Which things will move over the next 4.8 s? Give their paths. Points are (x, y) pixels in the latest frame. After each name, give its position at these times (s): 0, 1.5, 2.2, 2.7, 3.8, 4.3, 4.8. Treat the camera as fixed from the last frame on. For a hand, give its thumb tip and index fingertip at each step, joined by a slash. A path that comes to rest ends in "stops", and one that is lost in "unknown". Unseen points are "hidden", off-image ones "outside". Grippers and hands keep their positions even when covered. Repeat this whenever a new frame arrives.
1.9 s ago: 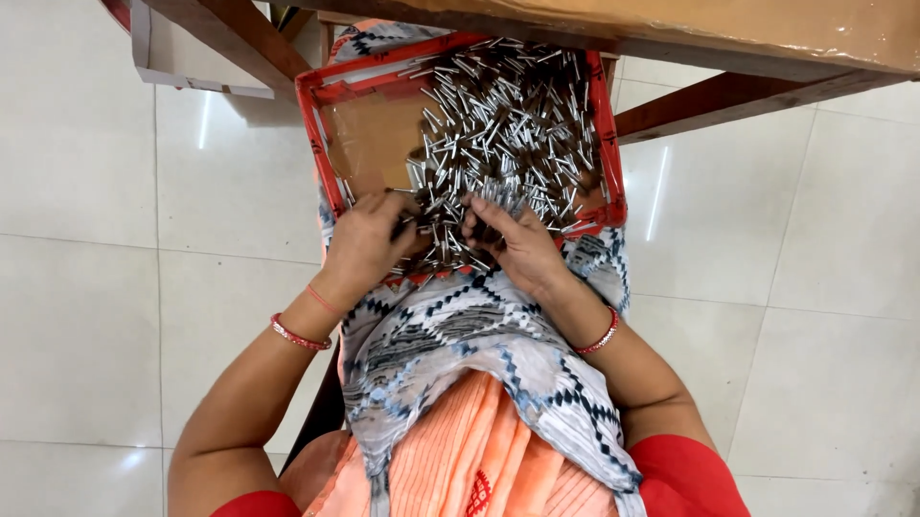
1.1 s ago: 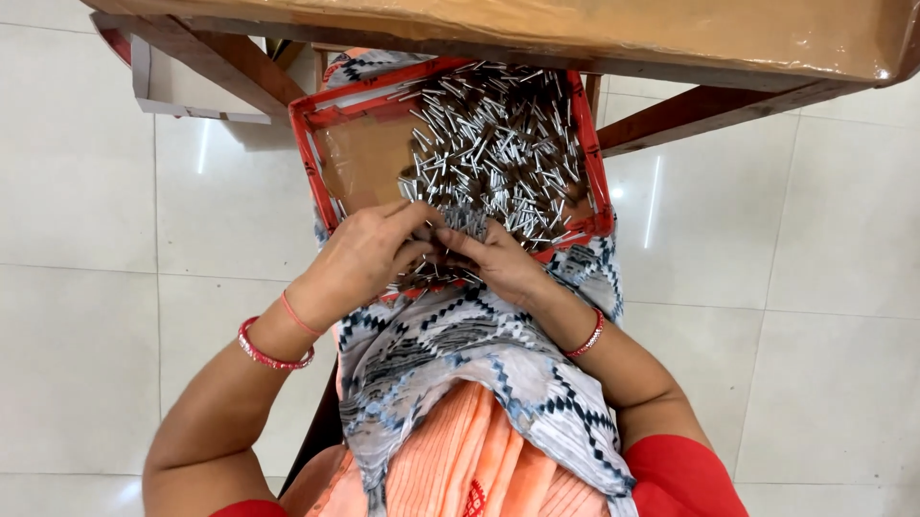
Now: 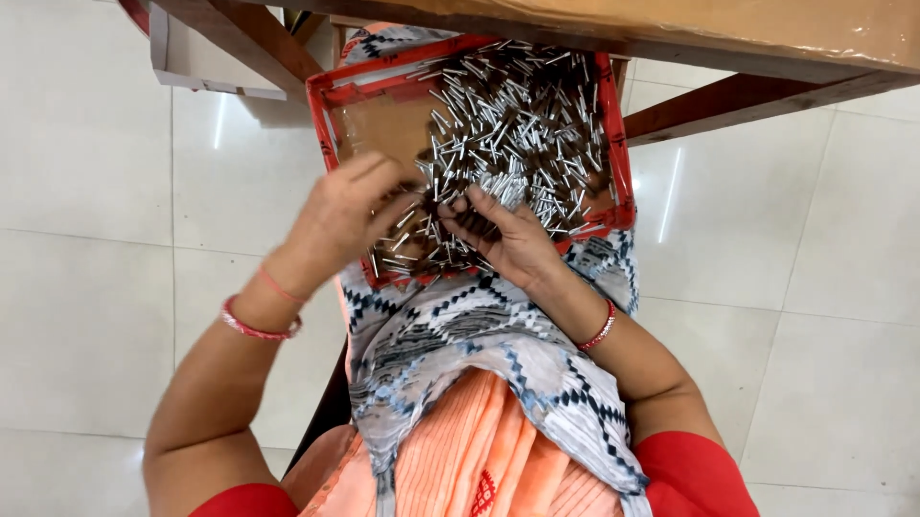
bundle of small metal-handled brushes: (494, 200) (561, 192) (587, 211) (572, 225) (502, 223) (528, 186) (509, 197)
left hand: (413, 206)/(412, 184) (466, 253)/(457, 236) (498, 264)/(482, 234) (468, 218)/(461, 208) (499, 210)/(523, 190) (484, 232)/(476, 196) (485, 190)/(488, 167)
right hand: (481, 194)/(474, 201) (544, 194)/(534, 183) (571, 206)/(560, 196) (557, 226)/(546, 213) (465, 235)/(461, 229) (517, 180)/(502, 175) (498, 202)/(486, 190)

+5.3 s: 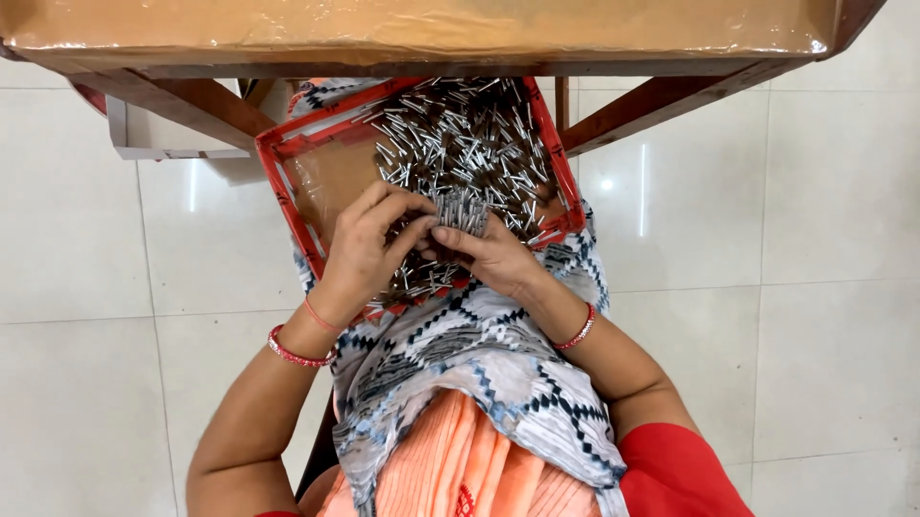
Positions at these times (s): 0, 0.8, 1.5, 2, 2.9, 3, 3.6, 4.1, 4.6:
left hand: (424, 224)/(422, 205) (426, 249)/(425, 183) (360, 258)/(357, 240) (360, 224)/(357, 203) (377, 226)/(388, 210) (377, 223)/(379, 208) (447, 275)/(457, 200) (348, 187)/(336, 175) (369, 199)/(358, 181)
right hand: (445, 233)/(435, 223) (445, 231)/(434, 218) (444, 227)/(438, 224) (442, 230)/(437, 229) (452, 232)/(448, 221) (456, 231)/(453, 217) (436, 246)/(428, 223) (443, 229)/(437, 228) (437, 220)/(432, 221)

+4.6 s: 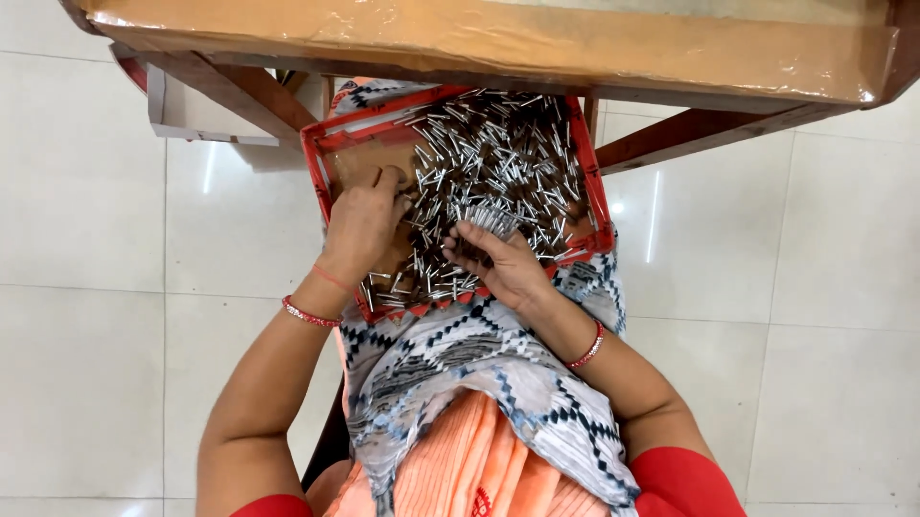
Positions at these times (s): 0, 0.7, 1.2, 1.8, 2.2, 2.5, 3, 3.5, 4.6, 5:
bundle of small metal-handled brushes: (484, 225) (480, 231) (484, 230) (490, 229) (494, 227) (485, 233) (505, 239) (493, 235) (490, 258) (514, 231)
left hand: (405, 201)/(397, 182) (394, 206)/(389, 189) (392, 235)/(399, 215) (400, 228)/(402, 207) (413, 232)/(410, 217) (458, 256)/(451, 236) (428, 237)/(433, 219) (453, 259)/(451, 246) (483, 302)/(500, 238) (398, 232)/(400, 216)
right hand: (469, 228)/(463, 228) (462, 237)/(457, 229) (468, 235)/(465, 228) (469, 234)/(462, 228) (480, 233)/(474, 227) (469, 236)/(464, 223) (495, 235)/(484, 235) (475, 238)/(472, 229) (468, 264)/(462, 246) (488, 234)/(489, 228)

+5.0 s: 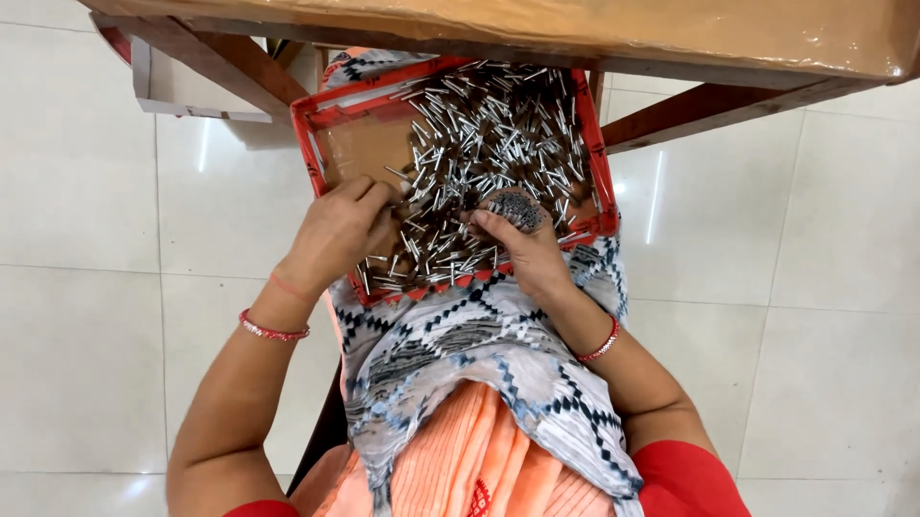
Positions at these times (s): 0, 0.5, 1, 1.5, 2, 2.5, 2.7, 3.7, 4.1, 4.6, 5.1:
bundle of small metal-handled brushes: (509, 214) (491, 219) (493, 218) (486, 221) (490, 213) (474, 222) (470, 223) (460, 230) (473, 221) (471, 219) (484, 212)
left hand: (389, 216)/(391, 200) (395, 217)/(399, 200) (414, 213)/(404, 203) (429, 223)/(428, 201) (451, 238)/(444, 215) (437, 227)/(445, 215) (463, 246)/(456, 167) (419, 256)/(419, 237) (375, 271)/(397, 243) (438, 241)/(427, 226) (429, 234)/(429, 225)
right hand: (482, 217)/(483, 211) (468, 225)/(468, 213) (473, 220)/(470, 215) (470, 227)/(467, 217) (470, 214)/(467, 204) (453, 232)/(448, 215) (454, 232)/(448, 215) (438, 241)/(434, 226) (456, 231)/(450, 219) (450, 225)/(447, 211) (464, 216)/(462, 205)

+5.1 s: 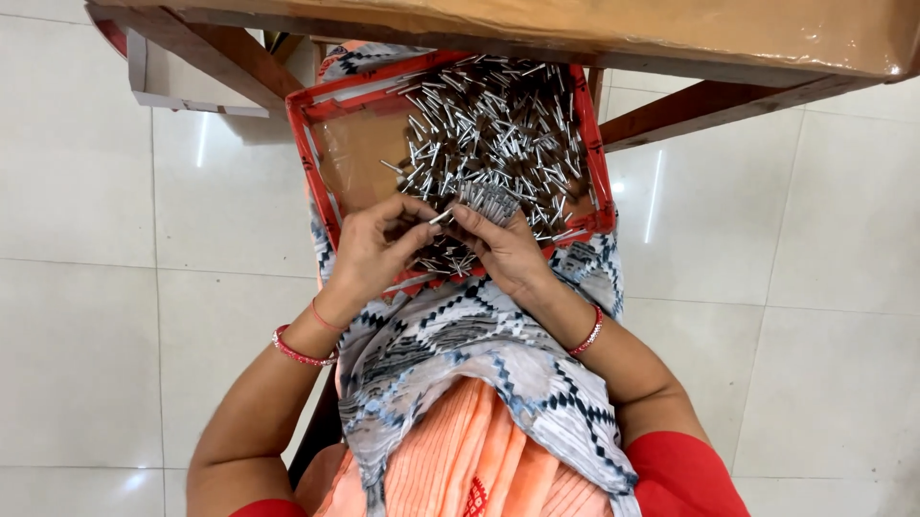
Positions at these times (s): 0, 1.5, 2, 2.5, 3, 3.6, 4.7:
bundle of small metal-handled brushes: (484, 207) (470, 219) (480, 212) (468, 224) (492, 208) (472, 225) (500, 224)
left hand: (430, 229)/(429, 220) (410, 241)/(417, 224) (414, 223)/(407, 203) (437, 238)/(431, 210) (415, 233)/(422, 218) (464, 276)/(469, 191) (455, 188)/(459, 170)
right hand: (464, 211)/(463, 200) (446, 229)/(450, 209) (458, 226)/(455, 214) (451, 234)/(446, 219) (472, 215)/(465, 204) (454, 237)/(449, 215) (491, 214)/(476, 211)

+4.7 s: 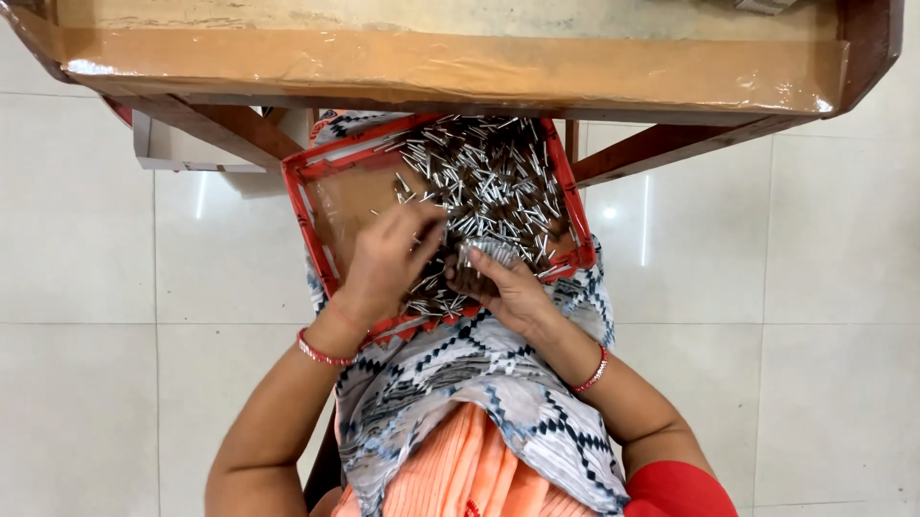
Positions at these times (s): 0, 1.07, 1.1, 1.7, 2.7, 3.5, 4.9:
bundle of small metal-handled brushes: (486, 260) (494, 241) (493, 243) (466, 287) (511, 242) (493, 251) (486, 255)
left hand: (440, 232)/(443, 216) (453, 253)/(455, 239) (453, 253)/(456, 239) (460, 327)/(461, 263) (482, 264)/(477, 248) (462, 239)/(466, 214) (491, 320)/(492, 244)
right hand: (476, 251)/(464, 249) (473, 254)/(471, 235) (471, 257)/(469, 237) (454, 304)/(447, 284) (491, 240)/(489, 226) (473, 266)/(467, 248) (466, 266)/(456, 246)

